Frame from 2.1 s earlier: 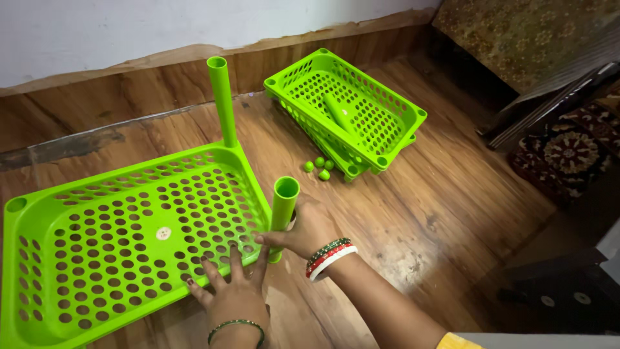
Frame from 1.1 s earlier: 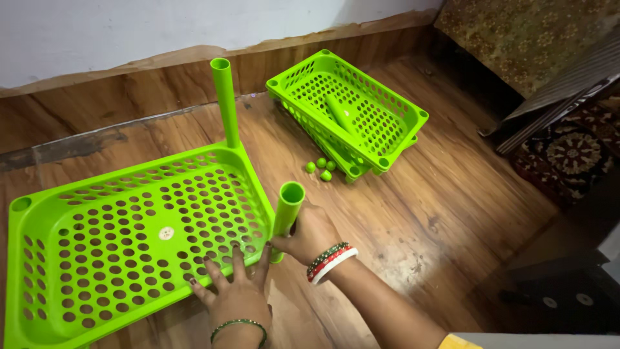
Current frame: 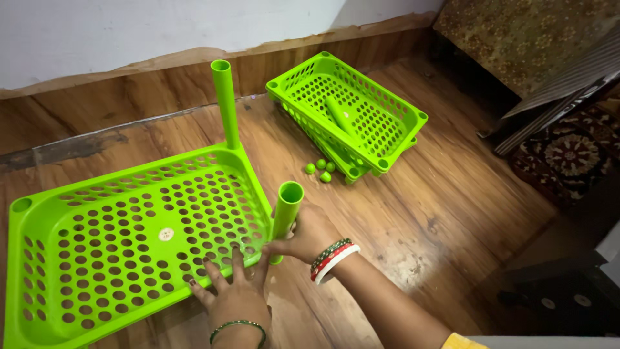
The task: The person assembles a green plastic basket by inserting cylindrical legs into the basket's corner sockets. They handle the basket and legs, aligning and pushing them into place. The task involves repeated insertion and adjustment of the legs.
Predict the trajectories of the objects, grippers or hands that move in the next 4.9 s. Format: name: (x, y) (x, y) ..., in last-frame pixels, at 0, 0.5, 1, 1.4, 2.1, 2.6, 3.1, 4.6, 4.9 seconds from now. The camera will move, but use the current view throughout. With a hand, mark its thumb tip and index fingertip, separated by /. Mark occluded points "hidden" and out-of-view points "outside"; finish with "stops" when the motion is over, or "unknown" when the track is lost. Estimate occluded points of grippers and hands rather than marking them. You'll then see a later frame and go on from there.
green perforated plastic basket: (147, 238) (147, 238) (147, 237) (147, 238) (147, 236) (149, 236) (147, 236) (149, 217) (149, 217)
green cylindrical plastic leg: (285, 217) (286, 217) (285, 214) (281, 214) (280, 212) (281, 216) (287, 207) (221, 201) (239, 220)
left hand: (261, 292)/(264, 245) (262, 306)/(263, 244) (260, 306)/(263, 246) (260, 306)/(263, 245) (259, 290)/(262, 242) (256, 291)/(263, 246) (259, 299)/(261, 244) (134, 207)/(172, 218) (127, 201)/(156, 201)
right hand: (265, 252)/(274, 219) (275, 245)/(278, 223) (272, 240)/(284, 226) (270, 249)/(276, 224) (267, 246)/(277, 225) (271, 242)/(269, 218) (277, 232)/(285, 199) (283, 148)/(286, 148) (313, 228)/(301, 213)

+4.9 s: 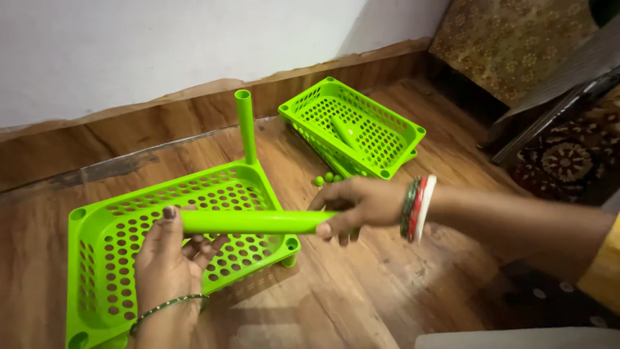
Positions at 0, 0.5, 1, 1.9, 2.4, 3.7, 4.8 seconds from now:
green perforated plastic basket: (182, 244) (182, 244) (182, 244) (182, 244) (182, 244) (173, 246) (222, 226)
green cylindrical plastic leg: (260, 222) (307, 163) (393, 112) (376, 135) (368, 135) (369, 147) (369, 147)
left hand: (170, 212)/(191, 213) (259, 191)/(239, 176) (339, 96)/(299, 101) (366, 103)/(334, 109) (359, 115)/(326, 117) (176, 242)/(158, 235) (194, 287)/(144, 259)
right hand: (321, 232)/(311, 222) (340, 177)/(329, 167) (403, 119)/(400, 118) (385, 151)/(386, 135) (377, 151)/(374, 139) (276, 268)/(274, 259) (203, 342)/(227, 325)

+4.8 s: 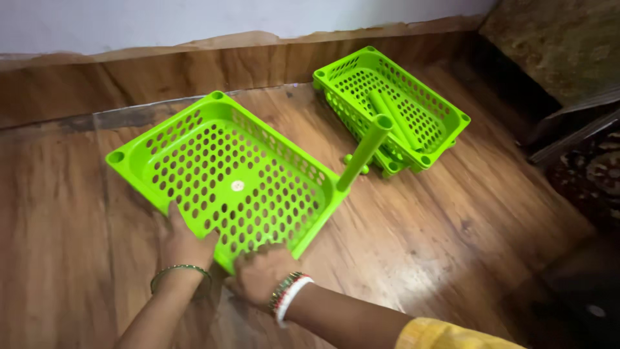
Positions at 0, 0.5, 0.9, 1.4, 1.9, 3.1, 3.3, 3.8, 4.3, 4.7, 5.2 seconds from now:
green perforated plastic basket: (232, 182) (222, 184) (212, 175) (207, 180) (208, 183) (213, 185) (215, 185) (220, 183) (225, 181) stops
green cylindrical plastic leg: (363, 155) (363, 155) (363, 155) (381, 175) (377, 167) (370, 158) (373, 159) (370, 154) (370, 167) (359, 172) (362, 181)
left hand: (216, 232)/(167, 198) (194, 236)/(174, 190) (260, 222)/(246, 188) (288, 240)/(302, 213) (312, 260)/(307, 213) (319, 269)/(305, 223) (318, 268)/(306, 217) (320, 268)/(309, 223) (321, 268)/(311, 217) (319, 266)/(310, 212) (318, 267)/(312, 207)
right hand: (228, 284)/(250, 271) (294, 255)/(299, 233) (267, 248)/(266, 237) (314, 195)/(322, 187) (305, 186)/(317, 203) (313, 217)/(324, 211) (308, 200)/(320, 202) (324, 215)/(330, 207) (315, 205)/(325, 203) (316, 211)/(333, 206) (327, 224)/(323, 205)

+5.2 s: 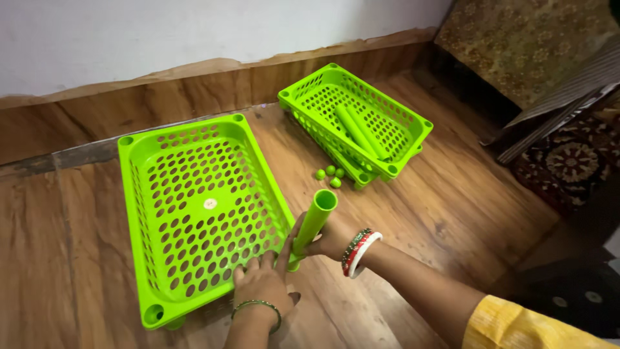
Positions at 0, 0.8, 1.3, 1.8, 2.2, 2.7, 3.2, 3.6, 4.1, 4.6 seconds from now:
right hand: (300, 254)/(294, 234) (300, 254)/(298, 238) (286, 243)/(306, 232) (298, 255)/(298, 234) (290, 245)/(307, 233) (296, 258)/(302, 233) (302, 252)/(300, 230) (290, 245)/(308, 224) (302, 250)/(298, 227) (303, 251)/(303, 231)

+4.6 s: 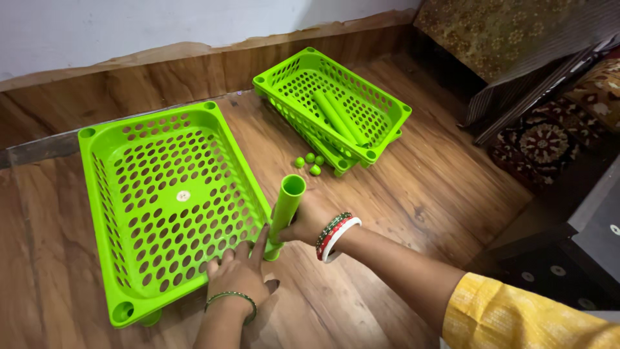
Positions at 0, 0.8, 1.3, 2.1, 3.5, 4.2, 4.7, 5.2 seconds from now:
green cylindrical plastic leg: (284, 212) (284, 211) (286, 210) (285, 208) (284, 210) (279, 178) (256, 190) (268, 177)
left hand: (276, 285)/(263, 225) (278, 286)/(264, 225) (277, 286)/(265, 226) (278, 284)/(264, 224) (277, 285)/(264, 231) (263, 245)/(250, 221) (199, 177)/(224, 161) (212, 170)/(227, 147)
right hand: (278, 240)/(279, 220) (271, 243)/(269, 223) (270, 243)/(281, 222) (273, 237)/(282, 221) (266, 244)/(280, 218) (274, 216)/(273, 174) (253, 196)/(255, 177) (275, 204)/(260, 162)

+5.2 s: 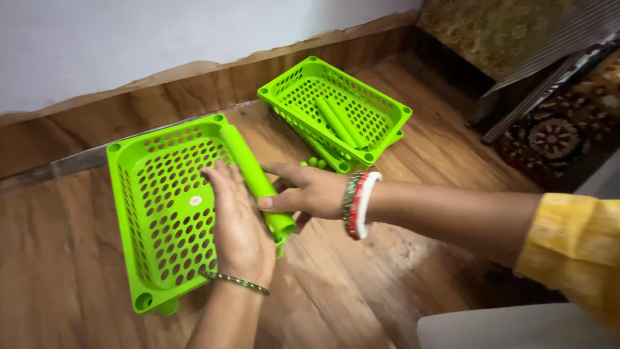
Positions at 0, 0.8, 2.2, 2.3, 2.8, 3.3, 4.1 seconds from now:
green perforated plastic basket: (188, 205) (188, 205) (188, 205) (188, 205) (188, 205) (177, 214) (175, 216)
green cylindrical plastic leg: (256, 179) (330, 93) (345, 122) (348, 119) (360, 126) stops
left hand: (203, 174)/(225, 156) (302, 100)/(287, 103) (344, 98)/(315, 110) (351, 104)/(316, 111) (313, 164)/(302, 155) (262, 237)/(251, 219) (246, 265)/(245, 253)
right hand: (263, 204)/(255, 168) (359, 100)/(347, 104) (360, 143)/(356, 122) (359, 143)/(355, 122) (305, 180)/(298, 155) (283, 243)/(255, 225) (274, 254)/(271, 225)

